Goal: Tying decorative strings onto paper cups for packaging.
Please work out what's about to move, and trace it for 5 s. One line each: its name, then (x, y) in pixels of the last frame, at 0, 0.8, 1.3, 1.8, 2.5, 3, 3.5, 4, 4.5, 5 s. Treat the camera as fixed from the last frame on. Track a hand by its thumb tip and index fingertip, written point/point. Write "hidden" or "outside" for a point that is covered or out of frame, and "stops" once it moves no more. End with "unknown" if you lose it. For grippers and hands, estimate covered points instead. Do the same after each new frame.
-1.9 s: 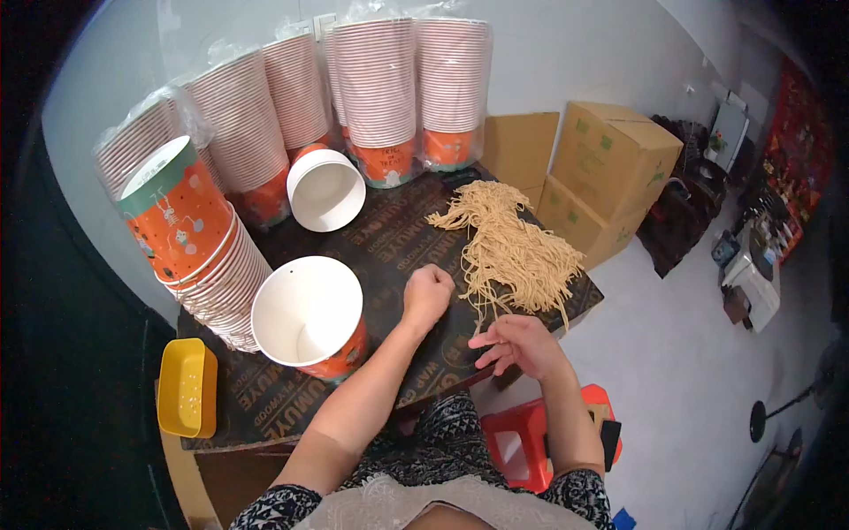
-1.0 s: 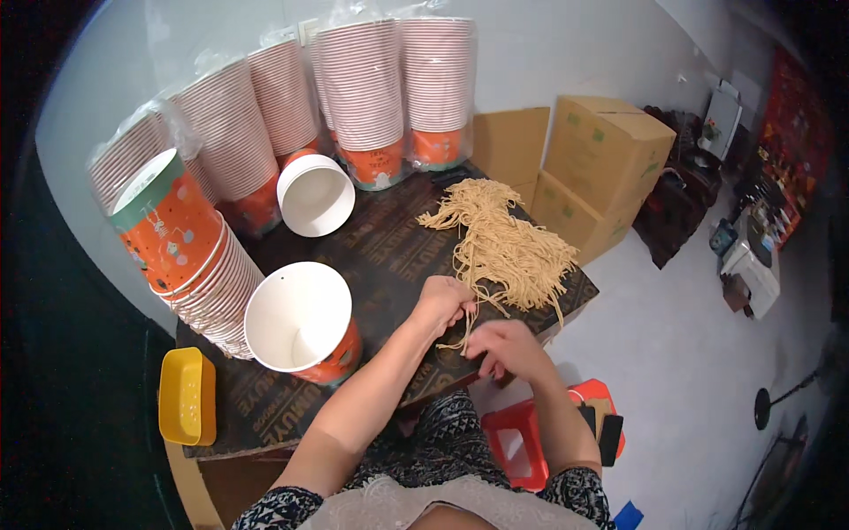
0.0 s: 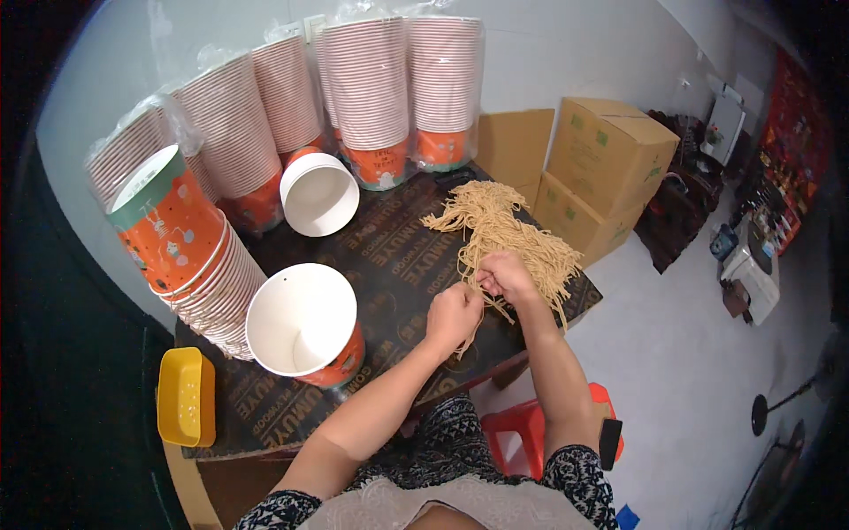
single tan twine string: (472, 331) (471, 327) (446, 347) (413, 408) (404, 431) (387, 390) (381, 426) (353, 395) (365, 383) (369, 376)
left hand: (475, 294)/(469, 299) (465, 296)/(475, 295) (439, 407)/(441, 409) (353, 454)/(360, 457) (363, 426)/(364, 425) (349, 405)/(349, 413) (366, 418)/(360, 420) (286, 381)/(282, 373) (314, 390)/(309, 386) (321, 391)/(308, 380)
right hand: (480, 262)/(480, 270) (475, 293)/(473, 298) (432, 396)/(430, 390) (414, 434)/(407, 430) (414, 406)/(415, 406) (417, 386)/(413, 393) (383, 402)/(367, 396) (364, 398)/(367, 399) (372, 388)/(375, 389) (377, 382)/(379, 382)

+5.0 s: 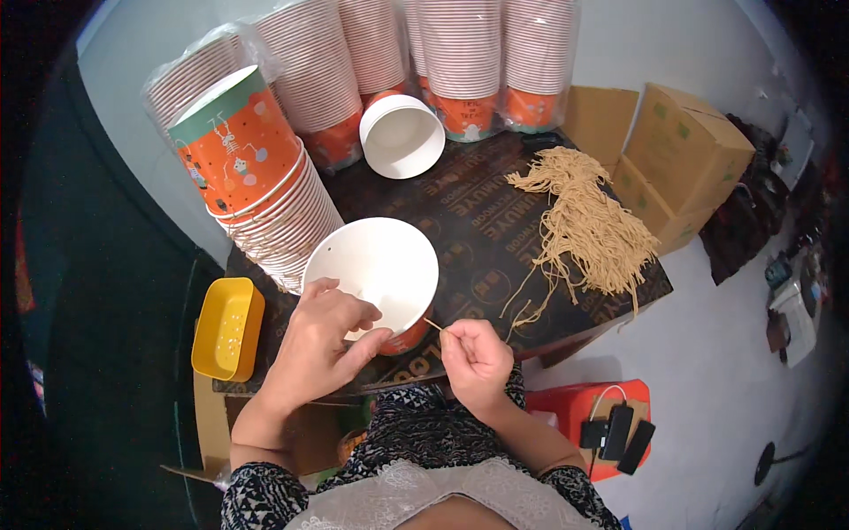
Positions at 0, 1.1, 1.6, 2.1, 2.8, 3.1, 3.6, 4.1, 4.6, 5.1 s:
orange paper cup with white interior: (375, 282) (373, 271) (370, 271) (362, 268) (373, 266) (373, 266) (377, 268) (369, 268) (374, 264) (378, 264)
single tan twine string: (436, 326) (424, 323) (422, 325) (430, 297) (430, 269) (425, 275) stops
left hand: (384, 335)/(372, 322) (403, 319)/(419, 303) (415, 329)/(390, 332) (423, 293)/(416, 297) (423, 284)/(422, 286) (421, 287)/(420, 289) (423, 282)/(418, 283) (422, 297)/(412, 293) (418, 297)/(408, 285) (412, 293)/(403, 287)
right hand: (443, 334)/(446, 334) (425, 327)/(431, 323) (422, 328)/(423, 325) (438, 296)/(434, 286) (445, 285)/(435, 267) (432, 293)/(432, 276) (430, 294)/(432, 287) (433, 281)/(428, 264) (433, 282)/(414, 258) (431, 299)/(432, 293)

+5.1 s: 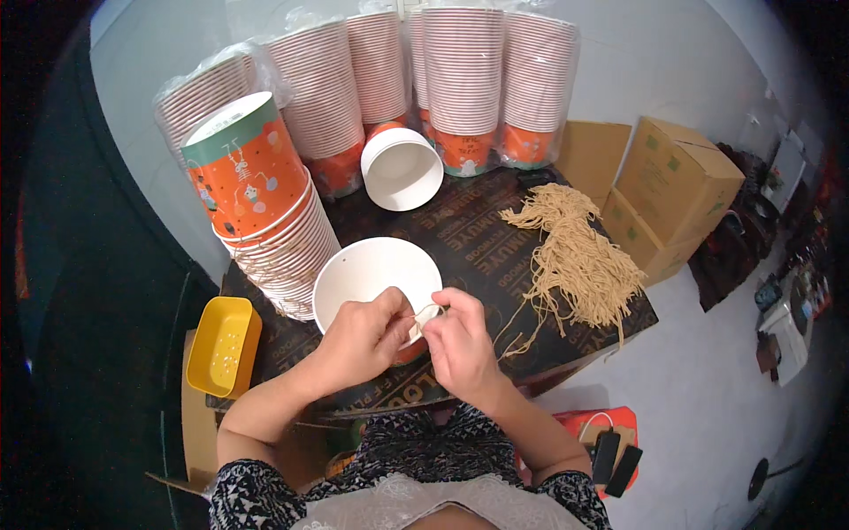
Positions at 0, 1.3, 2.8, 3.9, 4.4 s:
orange paper cup with white interior: (378, 295) (383, 292) (408, 313) (363, 297) (363, 297)
single tan twine string: (423, 314) (421, 326) (495, 289) (443, 299) (425, 294)
left hand: (410, 325)/(401, 318) (412, 329)/(407, 326) (339, 319)/(370, 305) (457, 374)/(453, 368) (426, 369)/(423, 372)
right hand: (427, 331)/(428, 325) (424, 329)/(427, 326) (509, 278)/(505, 281) (499, 310)/(493, 304) (436, 369)/(429, 360)

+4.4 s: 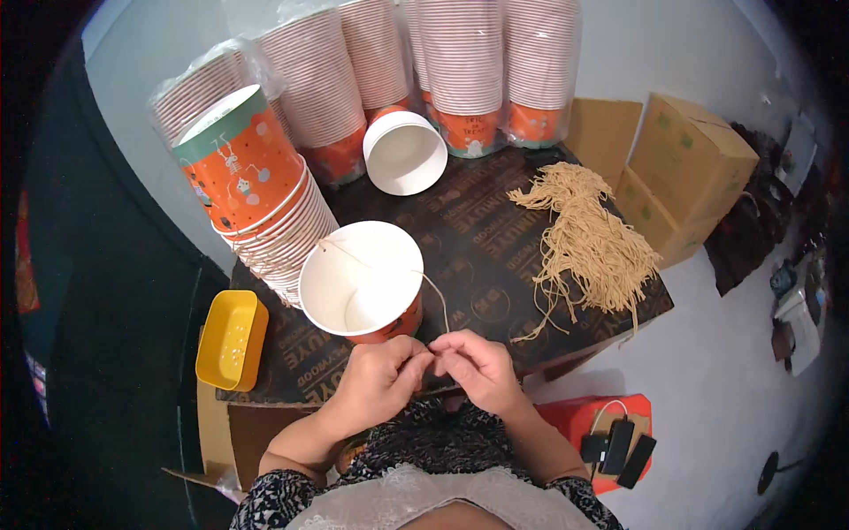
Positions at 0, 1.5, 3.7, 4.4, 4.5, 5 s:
single tan twine string: (427, 280) (417, 273) (403, 268) (407, 268) stops
left hand: (429, 357)/(426, 361) (377, 304)/(383, 288) unknown
right hand: (440, 357)/(433, 347) (412, 319)/(419, 322) (427, 314)/(423, 298) (432, 309)/(430, 296) (435, 309)/(429, 293) (428, 314)/(430, 302)

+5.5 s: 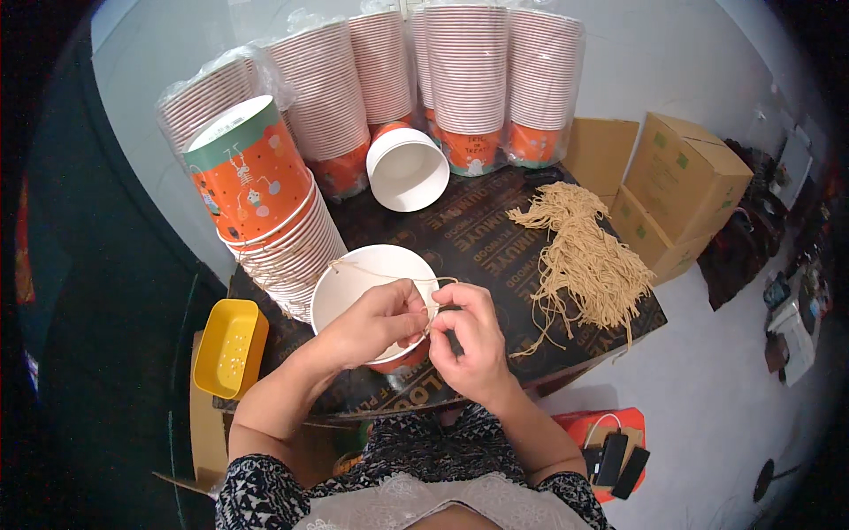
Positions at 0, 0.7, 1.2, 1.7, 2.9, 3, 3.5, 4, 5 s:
orange paper cup with white interior: (375, 303) (375, 300) (379, 297) (384, 296) (385, 293) stops
single tan twine string: (422, 280) (422, 281) (419, 281) (420, 282) (414, 291) (414, 291) (407, 293) (397, 288) (426, 287)
left hand: (426, 321)/(420, 322) (426, 333)/(419, 326) (418, 327)/(407, 318) (419, 327)/(409, 323) (412, 336)/(409, 330) (414, 335)/(409, 329) (416, 326)/(409, 320) stops
right hand: (432, 329)/(441, 325) (439, 325)/(435, 314) (434, 317)/(425, 301) (433, 324)/(436, 319) (430, 323)/(437, 320) (429, 322)/(437, 320) (428, 330)/(429, 327) (434, 325)/(427, 327) (435, 333)/(439, 323)

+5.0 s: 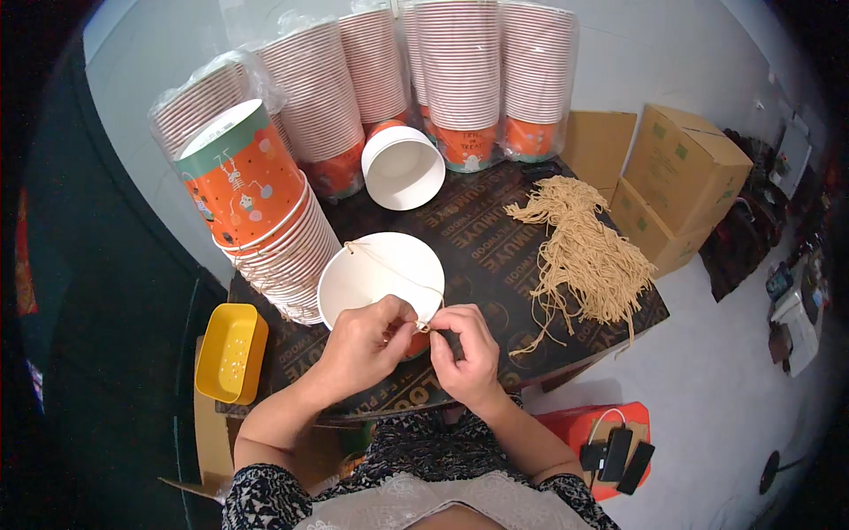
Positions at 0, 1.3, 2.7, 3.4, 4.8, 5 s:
orange paper cup with white interior: (381, 289) (383, 289) (384, 290) (385, 290) (411, 302) (325, 363)
single tan twine string: (422, 286) (424, 289) (408, 289) (402, 295) (433, 363) (326, 456)
left hand: (409, 327)/(406, 320) (412, 326)/(406, 323) (415, 330)/(406, 323) (415, 333)/(409, 326) (346, 321)/(340, 330) (255, 364)/(249, 336)
right hand: (432, 333)/(437, 322) (440, 333)/(447, 324) (427, 324)/(430, 321) (429, 329)/(423, 329) (415, 404)/(406, 395) (456, 407)/(444, 404)

